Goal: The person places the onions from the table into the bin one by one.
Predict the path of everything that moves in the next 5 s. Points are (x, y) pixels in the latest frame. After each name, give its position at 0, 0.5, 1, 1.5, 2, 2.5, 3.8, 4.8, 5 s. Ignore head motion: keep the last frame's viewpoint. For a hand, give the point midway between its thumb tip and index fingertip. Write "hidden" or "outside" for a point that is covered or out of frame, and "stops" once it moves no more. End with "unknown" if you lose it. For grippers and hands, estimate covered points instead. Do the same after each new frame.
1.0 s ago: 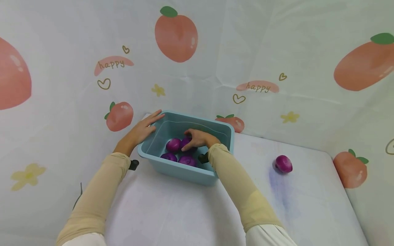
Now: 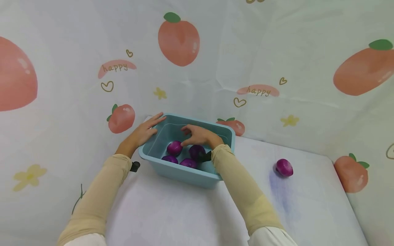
bright purple onion: (284, 168) (284, 168) (284, 168) (284, 168) (284, 168) (284, 167) (273, 136) (221, 113) (206, 115)
right hand: (179, 137) (198, 121) (233, 120) (268, 135) (291, 152) (285, 162) (272, 132) (215, 111) (200, 113)

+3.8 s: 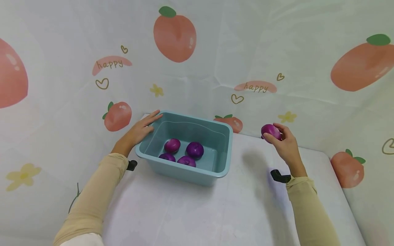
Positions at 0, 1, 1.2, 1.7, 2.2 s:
bright purple onion: (271, 133) (218, 110) (203, 112) (182, 121) (180, 135)
right hand: (270, 129) (212, 108) (197, 110) (176, 120) (174, 135)

